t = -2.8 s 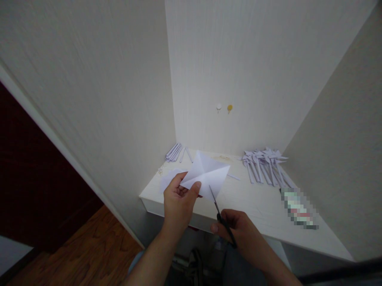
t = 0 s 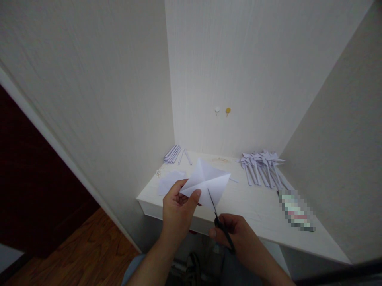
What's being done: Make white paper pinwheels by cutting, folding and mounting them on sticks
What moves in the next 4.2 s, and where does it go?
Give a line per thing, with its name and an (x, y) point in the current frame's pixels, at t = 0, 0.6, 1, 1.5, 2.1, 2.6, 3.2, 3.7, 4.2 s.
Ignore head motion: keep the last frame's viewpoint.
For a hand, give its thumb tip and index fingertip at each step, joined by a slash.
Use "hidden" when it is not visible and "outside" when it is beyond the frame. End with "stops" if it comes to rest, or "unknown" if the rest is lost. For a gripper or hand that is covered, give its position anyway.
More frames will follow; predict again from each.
creased white paper square: (205, 182) (204, 182) (205, 183) (195, 179) (214, 187) (209, 190) (207, 182) (193, 173) (192, 174)
black-handled scissors: (217, 217) (217, 217) (218, 217) (229, 220) (243, 191) (234, 196) (235, 192) (216, 224) (216, 225)
left hand: (202, 189)/(196, 184) (202, 189)/(196, 184) (202, 190)/(197, 185) (190, 184)/(184, 178) (207, 195)/(200, 179) (204, 191)/(202, 200) (211, 196)/(206, 213) (198, 187)/(193, 204) (197, 189)/(192, 206)
right hand: (205, 232)/(218, 239) (205, 232)/(219, 238) (205, 230)/(222, 237) (217, 232)/(225, 240) (224, 196)/(228, 201) (218, 203)/(223, 211) (220, 199)/(222, 204) (205, 244)/(220, 246) (206, 246)/(221, 245)

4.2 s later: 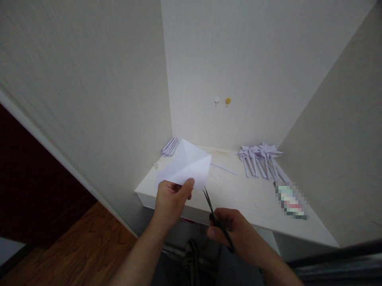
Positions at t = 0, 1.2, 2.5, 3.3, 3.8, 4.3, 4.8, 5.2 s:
creased white paper square: (189, 164) (193, 169) (197, 174) (197, 175) (199, 175) (185, 172) (204, 197) (211, 175)
black-handled scissors: (213, 214) (212, 214) (211, 212) (211, 208) (211, 207) (214, 229) (236, 183) (245, 178)
left hand: (194, 179)/(189, 196) (197, 184)/(192, 200) (200, 190)/(193, 206) (201, 190)/(195, 206) (202, 191)/(195, 207) (192, 185)/(186, 199) (198, 207)/(203, 196) (214, 193)/(211, 196)
right hand: (203, 235)/(218, 234) (201, 236)/(216, 236) (200, 229)/(215, 231) (199, 223)/(216, 229) (199, 222)/(214, 228) (209, 252)/(219, 248) (216, 195)/(217, 192) (224, 181)/(227, 186)

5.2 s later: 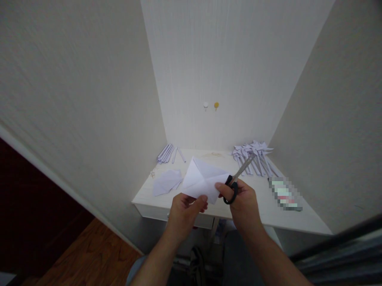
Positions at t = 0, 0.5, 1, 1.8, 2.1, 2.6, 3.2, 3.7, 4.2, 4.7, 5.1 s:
creased white paper square: (204, 180) (193, 175) (192, 174) (194, 176) (193, 176) (193, 178) (193, 178) (194, 180) stops
black-handled scissors: (235, 179) (221, 198) (212, 225) (210, 221) (210, 221) (209, 220) (211, 221) (210, 218) (209, 216) stops
left hand: (207, 197)/(206, 200) (192, 188)/(190, 205) (192, 188)/(189, 205) (194, 189)/(191, 210) (193, 189)/(191, 209) (194, 193)/(192, 211) (194, 191)/(192, 211) (196, 192)/(192, 210) stops
right hand: (215, 184)/(219, 189) (211, 208)/(216, 215) (203, 252)/(214, 250) (198, 245)/(214, 245) (198, 246)/(212, 245) (198, 245)/(211, 246) (201, 242)/(215, 246) (198, 239)/(215, 241) (195, 235)/(215, 240) (194, 231)/(214, 238) (198, 230)/(215, 237)

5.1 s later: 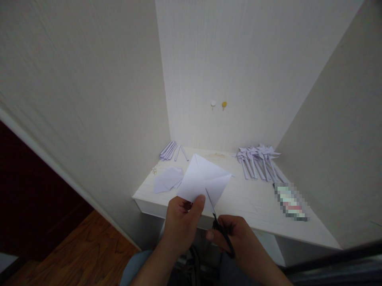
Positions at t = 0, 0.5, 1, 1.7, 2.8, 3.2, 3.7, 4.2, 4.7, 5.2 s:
creased white paper square: (203, 180) (203, 181) (204, 181) (197, 175) (212, 186) (193, 173) stops
black-handled scissors: (215, 217) (215, 217) (215, 217) hidden (237, 190) (219, 219) (213, 222) (212, 220) stops
left hand: (204, 195)/(200, 214) (204, 195)/(199, 214) (205, 196)/(201, 214) (197, 188)/(193, 203) (215, 199)/(213, 215) (195, 186)/(192, 206) stops

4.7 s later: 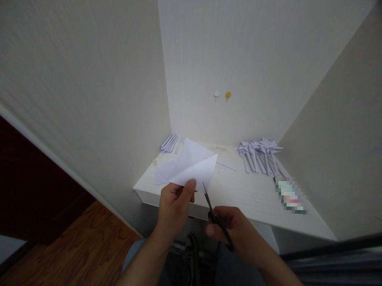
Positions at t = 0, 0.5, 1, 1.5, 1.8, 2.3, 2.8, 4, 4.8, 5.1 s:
creased white paper square: (193, 164) (193, 164) (193, 165) (194, 165) (198, 167) (197, 169) (197, 174) (197, 189) (191, 219) (191, 208)
black-handled scissors: (212, 211) (212, 211) (213, 211) (213, 211) (214, 210) (213, 210) (211, 210) (219, 227) (225, 266) (237, 235)
left hand: (193, 179)/(192, 200) (194, 179)/(192, 199) (194, 179)/(192, 199) (195, 179)/(192, 198) (197, 181)/(194, 201) (198, 182)/(194, 203) (197, 185)/(194, 206) (197, 187)/(195, 186) (194, 226)/(194, 211) (192, 212)/(189, 198)
right hand: (200, 234)/(214, 233) (203, 232)/(214, 234) (205, 230)/(216, 234) (202, 229)/(219, 237) (203, 229)/(217, 232) (201, 227)/(218, 232) (201, 224)/(216, 232) (208, 234)/(227, 240) outside (227, 258)/(241, 263)

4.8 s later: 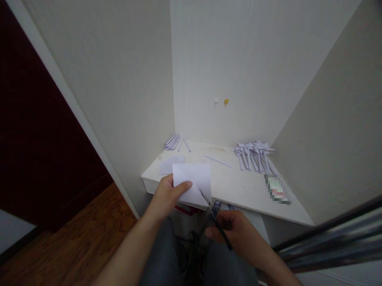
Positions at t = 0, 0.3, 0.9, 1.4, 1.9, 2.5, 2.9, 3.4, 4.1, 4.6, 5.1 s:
creased white paper square: (192, 183) (192, 177) (198, 162) (218, 144) (225, 143) (213, 149) (206, 152) (209, 157) (207, 160) stops
black-handled scissors: (214, 218) (225, 201) (228, 174) (227, 170) (225, 180) (225, 180) (225, 181) hidden hidden hidden hidden
left hand: (194, 184)/(194, 180) (193, 177)/(191, 173) (198, 161)/(197, 162) (219, 143)/(217, 145) (226, 142)/(223, 143) (214, 148)/(212, 149) (208, 151)/(205, 152) (210, 155)/(207, 157) (208, 158)/(206, 158) (210, 159)/(208, 159) (210, 160)/(208, 161)
right hand: (206, 234)/(222, 238) (216, 214)/(227, 221) (220, 180)/(224, 182) (227, 174)/(228, 177) (233, 182)/(228, 179) (230, 184)/(227, 180) (230, 183)/(228, 182) (220, 168)/(214, 166) (218, 168)/(220, 168) (221, 170)/(222, 169) (221, 168)/(223, 169)

